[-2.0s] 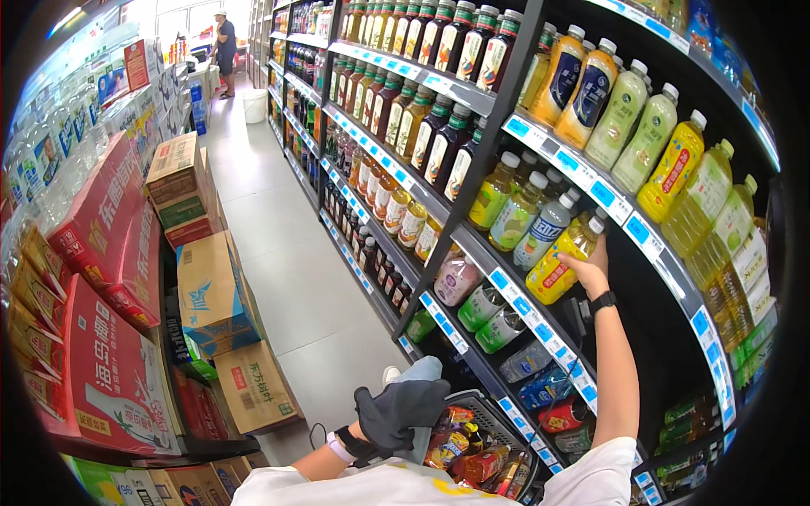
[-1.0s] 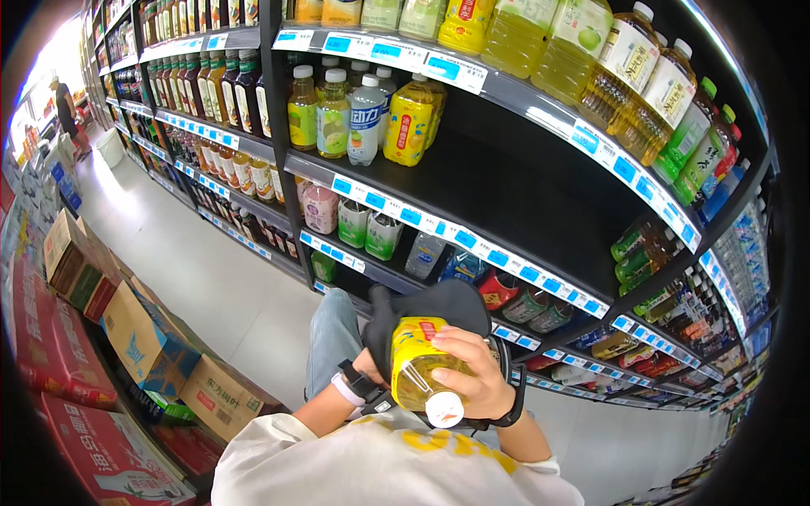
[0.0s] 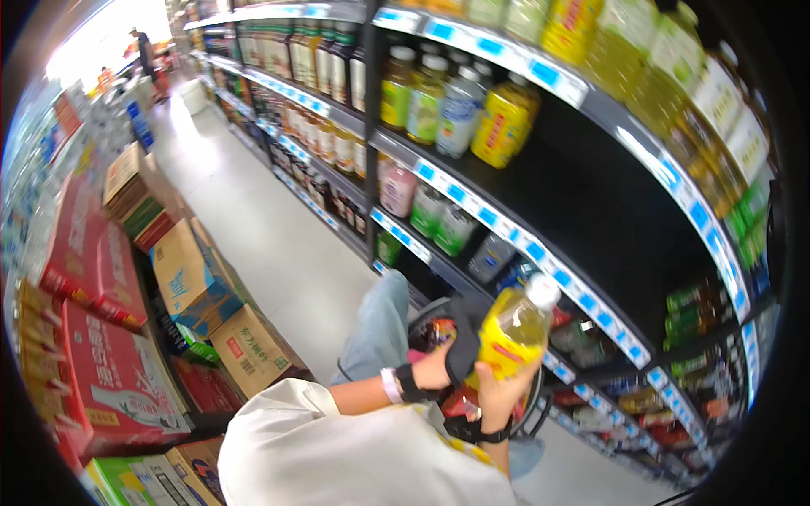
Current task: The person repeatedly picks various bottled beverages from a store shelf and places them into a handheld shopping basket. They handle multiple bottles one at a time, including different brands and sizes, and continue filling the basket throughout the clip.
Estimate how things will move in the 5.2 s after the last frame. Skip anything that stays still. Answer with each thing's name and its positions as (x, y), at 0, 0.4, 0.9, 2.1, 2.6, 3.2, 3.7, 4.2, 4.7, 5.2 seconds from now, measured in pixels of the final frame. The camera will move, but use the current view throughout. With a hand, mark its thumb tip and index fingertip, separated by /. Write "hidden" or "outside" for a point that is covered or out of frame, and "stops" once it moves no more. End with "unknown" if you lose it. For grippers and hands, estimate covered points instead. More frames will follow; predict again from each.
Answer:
yellow pear drink bottle: (514, 331) (473, 326) (486, 339) (428, 369) (453, 395) (491, 380) (488, 352) (489, 344) stops
dark gray and pink cloth: (464, 339) (429, 345) (428, 328) (390, 330) (446, 358) (393, 298) (346, 304) (361, 305) (378, 309) (345, 314)
left hand: (474, 366)/(483, 346) (445, 309)/(485, 309) (440, 305)/(480, 315) (396, 319)/(414, 322) (448, 362)/(459, 357) (386, 308)/(389, 271) (327, 305)/(321, 275) (361, 321)/(355, 278) (391, 339)/(395, 285) (362, 322)/(366, 288)
right hand: (475, 370)/(533, 333) (469, 375)/(519, 330) (465, 380)/(509, 340) (423, 412)/(453, 366) (430, 418)/(457, 372) (492, 379)/(502, 369) (486, 340)/(481, 340) (472, 342)/(465, 344) (518, 178)/(533, 164) (495, 119)/(511, 100)

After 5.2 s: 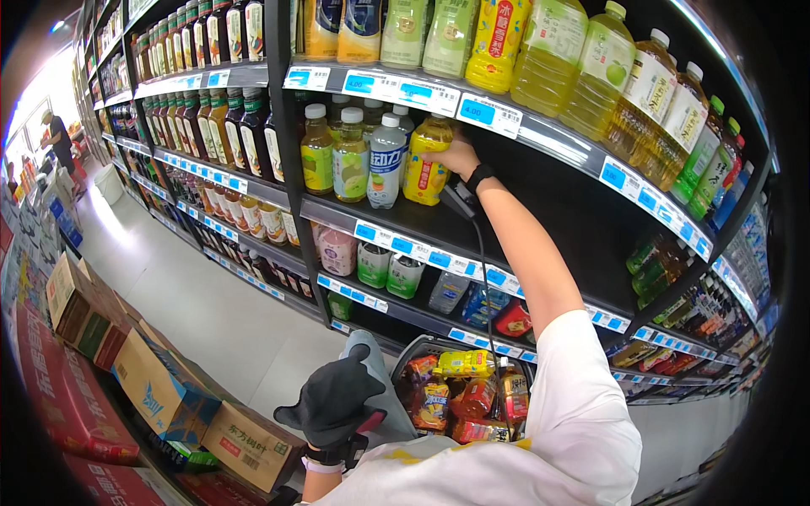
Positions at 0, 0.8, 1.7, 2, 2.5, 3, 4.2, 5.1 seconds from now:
yellow pear drink bottle: (428, 162) (486, 332) (484, 399) (508, 385) (483, 368) (475, 369) (434, 429) (457, 373)
dark gray and pink cloth: (335, 398) (386, 373) (444, 394) (456, 370) (440, 407) (431, 409) (383, 380) (328, 391)
left hand: (355, 401)/(346, 367) (389, 365)/(407, 350) (463, 372)/(480, 371) (474, 366)/(484, 362) (446, 366)/(481, 351) (432, 373)/(467, 359) (355, 379)/(375, 367) (268, 409)/(297, 381)
right hand: (419, 156)/(430, 131) (474, 361)/(526, 312) (481, 450)/(507, 373) (472, 432)/(497, 375) (498, 405)/(523, 363) (475, 428)/(503, 369) (445, 450)/(434, 409) (455, 365)/(448, 365)

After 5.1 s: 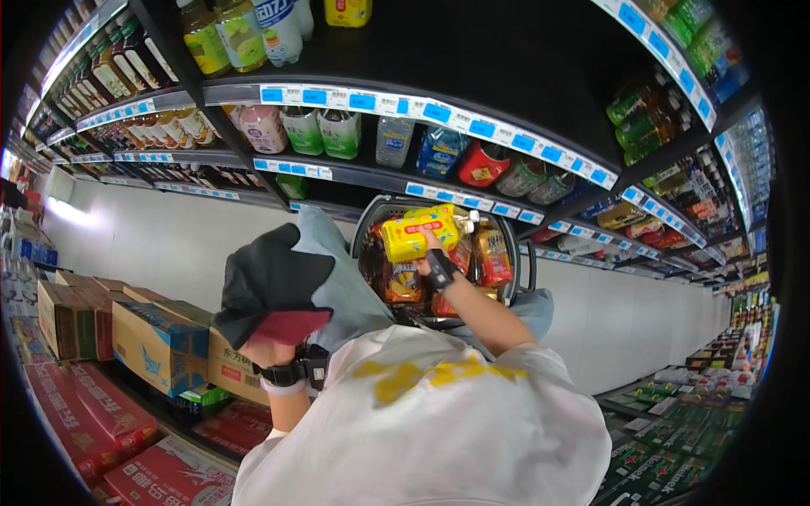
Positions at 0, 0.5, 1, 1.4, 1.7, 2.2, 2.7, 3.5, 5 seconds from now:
yellow pear drink bottle: (423, 235) (410, 219) stops
yellow pear drink bottle: (348, 11) (348, 11) (348, 11) (348, 11) (348, 11) outside (427, 21) (393, 324) (393, 282)
dark gray and pink cloth: (272, 288) (247, 303) (285, 281) (275, 279) (277, 282) (282, 304) (316, 285) hidden (369, 342)
left hand: (219, 328)/(236, 288) (206, 342)/(220, 301) (225, 313)/(247, 275) (228, 313)/(249, 268) (235, 308)/(260, 262) (261, 297)/(277, 278) (356, 279)/(346, 268) (374, 298)/(390, 280) (382, 315)/(391, 297)
right hand: (420, 225)/(414, 226) (403, 207)/(399, 216) (419, 234)/(420, 241) (387, 141)/(375, 135) (348, 5)/outside outside (420, 49)/outside (411, 343)/(432, 290) (420, 350)/(438, 276)

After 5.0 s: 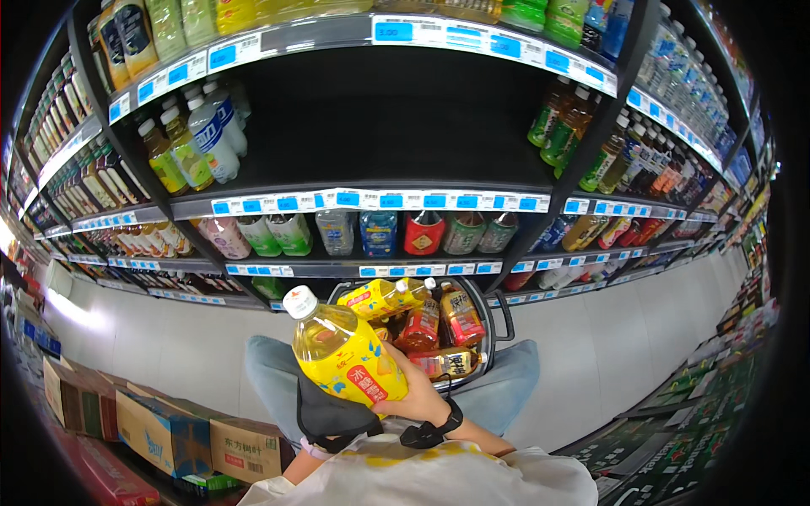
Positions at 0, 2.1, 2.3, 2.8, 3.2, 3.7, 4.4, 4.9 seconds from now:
yellow pear drink bottle: (347, 355) (346, 400) (377, 407) (419, 386) (364, 351) (349, 344) stops
dark gray and pink cloth: (332, 411) (316, 358) (329, 374) (279, 392) (257, 402) (253, 406) (263, 401) (266, 403)
left hand: (338, 385)/(348, 369) (317, 390)/(340, 368) (338, 389)/(354, 376) (270, 392)/(256, 370) (223, 408)/(230, 387) (218, 412)/(222, 391) (229, 403)/(236, 384) (229, 403)/(238, 385)
right hand: (370, 410)/(376, 341) (370, 435)/(379, 360) (386, 440)/(383, 369) (430, 405)/(451, 361) (375, 345)/(380, 333) (348, 351)/(364, 328) (342, 351)/(356, 337) (337, 343)/(354, 335)

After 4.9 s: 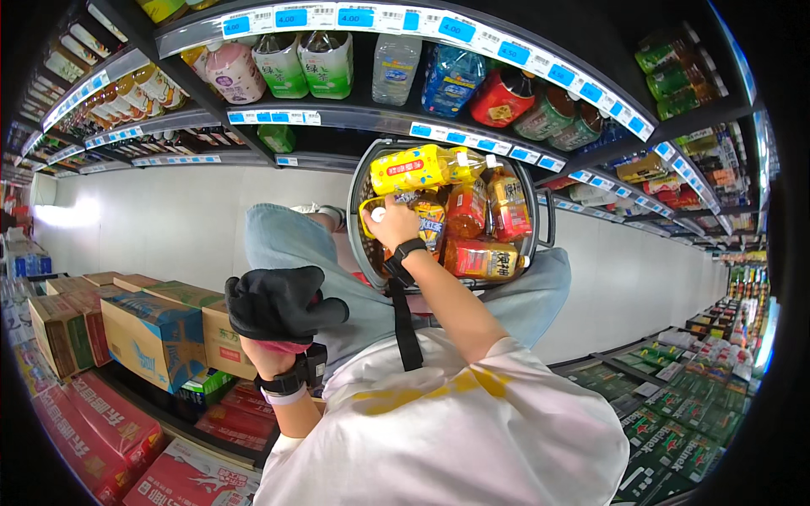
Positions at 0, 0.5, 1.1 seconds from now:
right hand: (364, 214)/(385, 205) (360, 221)/(368, 211) (408, 223)/(409, 208)

